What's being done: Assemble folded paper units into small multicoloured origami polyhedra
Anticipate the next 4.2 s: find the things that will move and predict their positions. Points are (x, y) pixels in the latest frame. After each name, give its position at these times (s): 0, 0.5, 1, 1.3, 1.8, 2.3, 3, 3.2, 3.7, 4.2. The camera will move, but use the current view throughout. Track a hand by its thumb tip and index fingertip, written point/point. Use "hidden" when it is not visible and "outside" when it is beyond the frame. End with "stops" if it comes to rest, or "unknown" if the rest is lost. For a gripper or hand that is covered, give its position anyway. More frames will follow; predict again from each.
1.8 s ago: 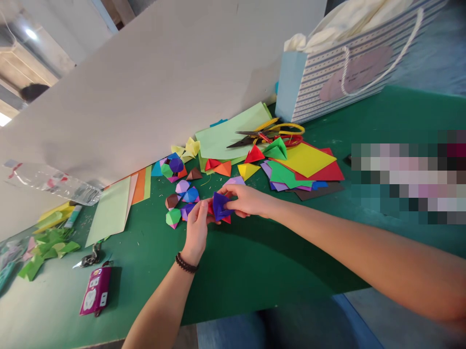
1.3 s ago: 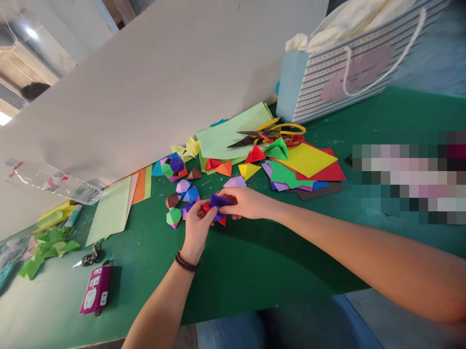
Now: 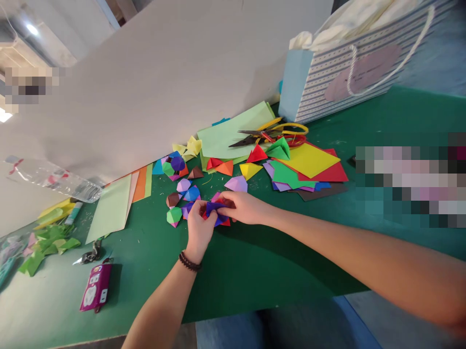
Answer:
dark purple and red folded paper assembly: (215, 210) (221, 213) (225, 214) (223, 213) (226, 215) (225, 215) (227, 218) (226, 218) (232, 219) (232, 217)
left hand: (214, 212)/(213, 208) (218, 210)/(216, 213) (223, 215)/(221, 209) (220, 214)/(219, 209) (221, 210)/(224, 207) (221, 210)/(225, 208) (224, 210)/(228, 210) (221, 208)/(226, 211) (221, 211)/(228, 209) (223, 210)/(230, 212)
right hand: (220, 211)/(217, 208) (222, 212)/(226, 213) (224, 210)/(227, 210) (223, 210)/(223, 208) (228, 209)/(229, 209) (223, 208)/(221, 207) (231, 212)/(225, 214) (231, 211)/(223, 213) (224, 209)/(226, 208) (228, 207)/(231, 209)

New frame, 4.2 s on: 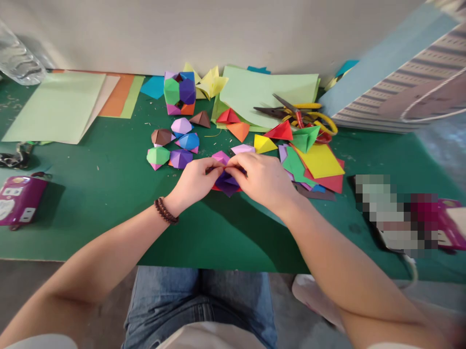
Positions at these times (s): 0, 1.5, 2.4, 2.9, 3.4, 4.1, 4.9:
dark purple and red folded paper assembly: (226, 180) (224, 180) (223, 177) (222, 177) (222, 176) (220, 178) (218, 169)
left hand: (221, 169)/(227, 175) (216, 168)/(219, 171) (216, 168)/(220, 172) (216, 168)/(223, 169) (217, 165)/(224, 162) (215, 164)/(222, 165) (214, 167)/(223, 161)

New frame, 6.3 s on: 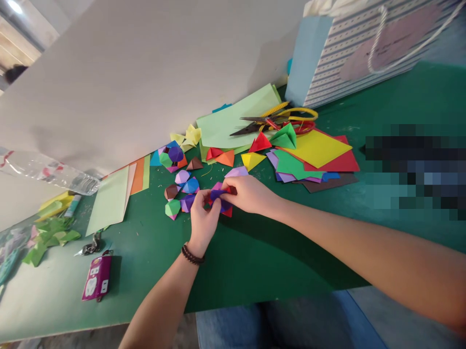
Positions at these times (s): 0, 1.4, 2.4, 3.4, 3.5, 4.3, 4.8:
left hand: (217, 198)/(216, 194) (213, 195)/(215, 196) (221, 197)/(219, 196) (217, 199)/(214, 212) stops
right hand: (222, 196)/(222, 196) (221, 192)/(219, 191) (224, 194)/(219, 195) (221, 187)/(216, 189) (220, 187)/(216, 189) (222, 184)/(220, 186) (222, 187)/(220, 190)

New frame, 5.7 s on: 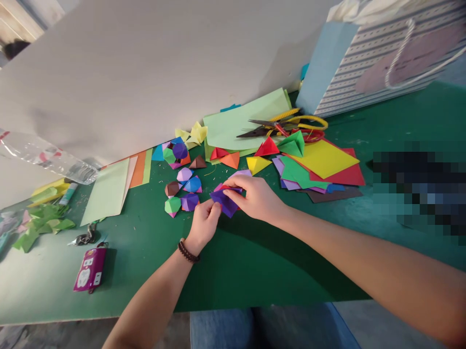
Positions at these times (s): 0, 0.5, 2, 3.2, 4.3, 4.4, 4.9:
dark purple and red folded paper assembly: (225, 200) (226, 207) (235, 213) (232, 214) (235, 217) (233, 210) (225, 202)
left hand: (221, 200)/(217, 213) (220, 200)/(223, 207) (224, 204)/(230, 209) (225, 205)/(228, 212) (226, 213)/(230, 215) (232, 213)/(232, 205) (234, 211)/(225, 193)
right hand: (225, 191)/(223, 194) (224, 197)/(220, 201) (230, 201)/(235, 205) (232, 203)/(237, 209) (232, 205)/(237, 213) (233, 199)/(236, 206) (230, 192)/(226, 193)

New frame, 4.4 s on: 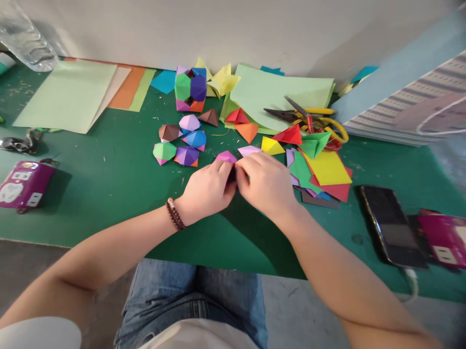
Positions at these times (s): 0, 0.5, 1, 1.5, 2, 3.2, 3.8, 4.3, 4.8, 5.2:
dark purple and red folded paper assembly: (232, 177) (235, 165) (231, 163) (233, 162) (235, 160) hidden (295, 84) (293, 72) (299, 75) (306, 78)
left hand: (230, 179)/(231, 173) (246, 176)/(243, 154) (230, 166)/(237, 165) (233, 170)/(237, 166) (232, 162)/(237, 166) (284, 51)/(277, 88) (282, 62)/(288, 54) (281, 51)/(272, 59) (305, 35)/(293, 53) (305, 47)/(300, 55)
right hand: (240, 166)/(237, 174) (247, 154)/(238, 156) (242, 166)/(238, 166) (243, 166)/(241, 172) (241, 161)/(237, 159) (304, 72)/(282, 76) (313, 56)/(299, 60) (320, 50)/(306, 52) (336, 45)/(322, 36) (359, 32)/(346, 28)

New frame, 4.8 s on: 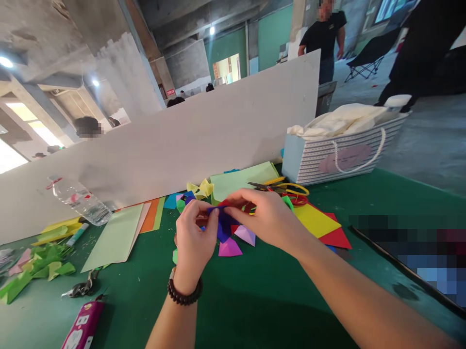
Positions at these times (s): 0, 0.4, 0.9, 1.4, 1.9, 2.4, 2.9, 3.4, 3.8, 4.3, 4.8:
dark purple and red folded paper assembly: (223, 220) (224, 222) (224, 223) (223, 226) (225, 238) (224, 240) (227, 240) (224, 235) (224, 232) stops
left hand: (216, 211)/(217, 213) (219, 212)/(221, 211) (219, 215)/(222, 207) (216, 215)/(219, 213) (218, 223)/(220, 223) (217, 224)/(218, 226) (216, 222)/(221, 222) (216, 219)/(218, 222) (215, 217)/(219, 219) (218, 218)/(223, 217) (217, 218)/(223, 221)
right hand: (228, 209)/(223, 207) (229, 209)/(224, 210) (229, 208)/(227, 211) (225, 211)/(223, 212) (228, 220)/(228, 230) (225, 222)/(224, 229) (230, 221)/(226, 235) (227, 216)/(224, 225) (224, 217)/(219, 219) (227, 214)/(226, 223) (228, 218)/(228, 227)

